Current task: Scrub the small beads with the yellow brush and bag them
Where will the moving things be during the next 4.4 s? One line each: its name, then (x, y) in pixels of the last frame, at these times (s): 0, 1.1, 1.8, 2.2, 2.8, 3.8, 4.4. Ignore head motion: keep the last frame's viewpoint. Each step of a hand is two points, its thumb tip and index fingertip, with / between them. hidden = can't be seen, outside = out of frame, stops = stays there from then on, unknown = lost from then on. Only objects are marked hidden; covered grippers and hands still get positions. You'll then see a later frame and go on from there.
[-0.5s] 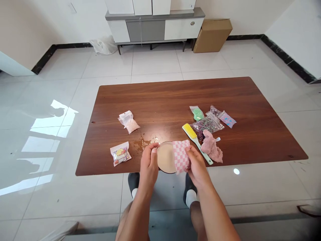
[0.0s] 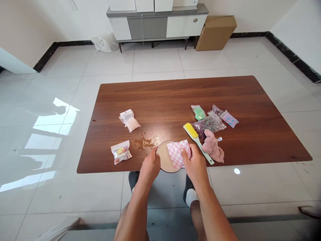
pink checkered zip bag: (179, 153) (178, 149) (174, 152) (172, 149) (170, 146) (174, 149) (174, 150)
left hand: (158, 154)/(160, 148) (154, 152)/(157, 144) (160, 151)/(161, 140) (159, 149)/(163, 148) (161, 149)/(165, 146) (163, 150)/(161, 145) (165, 151)/(168, 144)
right hand: (183, 149)/(184, 149) (178, 152)/(179, 145) (172, 154)/(171, 147) (178, 153)/(178, 141) (181, 151)/(176, 141) (180, 155)/(189, 138) (181, 154)/(189, 138)

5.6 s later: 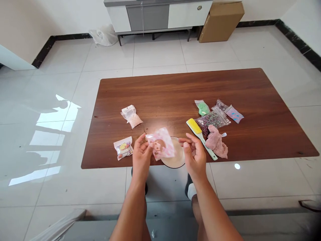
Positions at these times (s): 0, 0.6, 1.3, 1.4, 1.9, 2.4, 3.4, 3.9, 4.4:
pink checkered zip bag: (161, 143) (145, 141) stops
yellow-bristled brush: (201, 137) (201, 137) (201, 137) (201, 137) (201, 137) (201, 136) (202, 137) (195, 153) (180, 165)
left hand: (154, 142)/(146, 135) (140, 143)/(138, 134) (179, 153)/(177, 153) (179, 154)/(177, 153) (179, 155)/(177, 159) (184, 149)/(179, 157) (171, 140)/(172, 143) (167, 140)/(170, 137) (164, 141)/(171, 136)
right hand: (185, 144)/(185, 135) (197, 142)/(193, 138) (198, 145)/(195, 141) (198, 145)/(195, 141) (196, 144)/(193, 140) (202, 144)/(199, 139) (200, 141)/(198, 144) (199, 163)/(192, 149) (185, 175)/(175, 161)

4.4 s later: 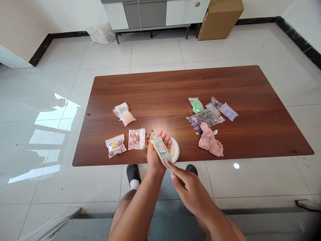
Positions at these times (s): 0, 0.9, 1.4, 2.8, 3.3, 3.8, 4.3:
yellow-bristled brush: (169, 163) (166, 163) (164, 163) (165, 164) (165, 169) (164, 170) (194, 142)
left hand: (155, 138)/(162, 133) (147, 135)/(151, 129) (145, 135)/(153, 130) (148, 138)/(154, 133) (149, 137)/(153, 141) (145, 138)/(150, 142) (150, 138)/(150, 147)
right hand: (172, 173)/(164, 158) (167, 169)/(162, 157) (168, 172)/(159, 158) (168, 173)/(160, 159) (167, 176)/(161, 164) (166, 175)/(158, 164) (193, 145)/(191, 141)

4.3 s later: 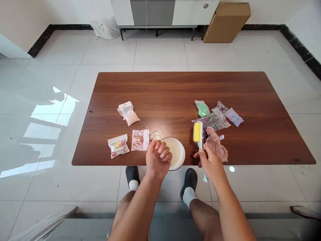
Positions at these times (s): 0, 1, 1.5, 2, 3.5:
yellow-bristled brush: (201, 147) (185, 153) stops
handful of small pale beads: hidden (170, 161) hidden hidden (211, 162)
left hand: (156, 140)/(157, 150) (175, 149)/(171, 137) (180, 152)/(190, 150) (199, 168)/(201, 158) (221, 157)/(229, 157)
right hand: (199, 149)/(197, 145) (185, 151)/(177, 144) (183, 149)/(178, 144) unknown

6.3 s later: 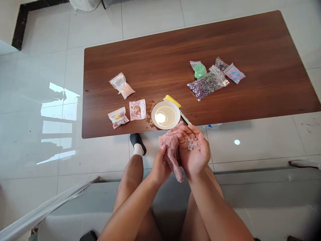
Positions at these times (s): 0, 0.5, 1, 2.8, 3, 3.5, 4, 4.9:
pink towel: (172, 149) (163, 138) (170, 141) (182, 137) (181, 136) (180, 136) (178, 138) (170, 139)
left hand: (167, 142)/(178, 138) (162, 143)/(175, 137) (167, 141)/(187, 135) (186, 155)/(189, 135) (174, 142)/(184, 137) (180, 147)/(173, 126) (175, 145)/(170, 128) (163, 141)/(154, 125)
right hand: (199, 132)/(191, 127) (160, 148)/(160, 126) (169, 145)/(173, 120) (176, 139)/(175, 135) (180, 135)/(172, 131) unknown

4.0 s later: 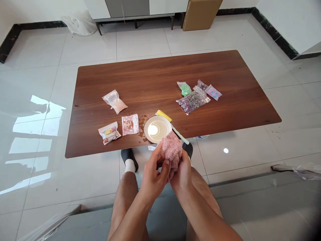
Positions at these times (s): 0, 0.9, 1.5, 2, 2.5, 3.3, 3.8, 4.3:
pink checkered zip bag: (130, 125) (130, 125) (130, 125) (130, 125) (131, 122) (139, 143) (141, 154) (143, 151)
pink towel: (171, 151) (163, 153) (150, 160) (140, 88) (143, 91) stops
left hand: (169, 159)/(163, 142) (157, 157)/(147, 140) (138, 152)/(139, 148) (136, 82)/(136, 76) (139, 123)/(131, 122) (142, 147)/(139, 156) (136, 151)/(132, 159) (140, 155)/(141, 159)
right hand: (179, 146)/(171, 148) (174, 145)/(165, 142) (168, 144)/(166, 146) (163, 142)/(162, 145) (163, 142)/(162, 146) (153, 141)/(162, 156) (146, 157)/(155, 166) unknown

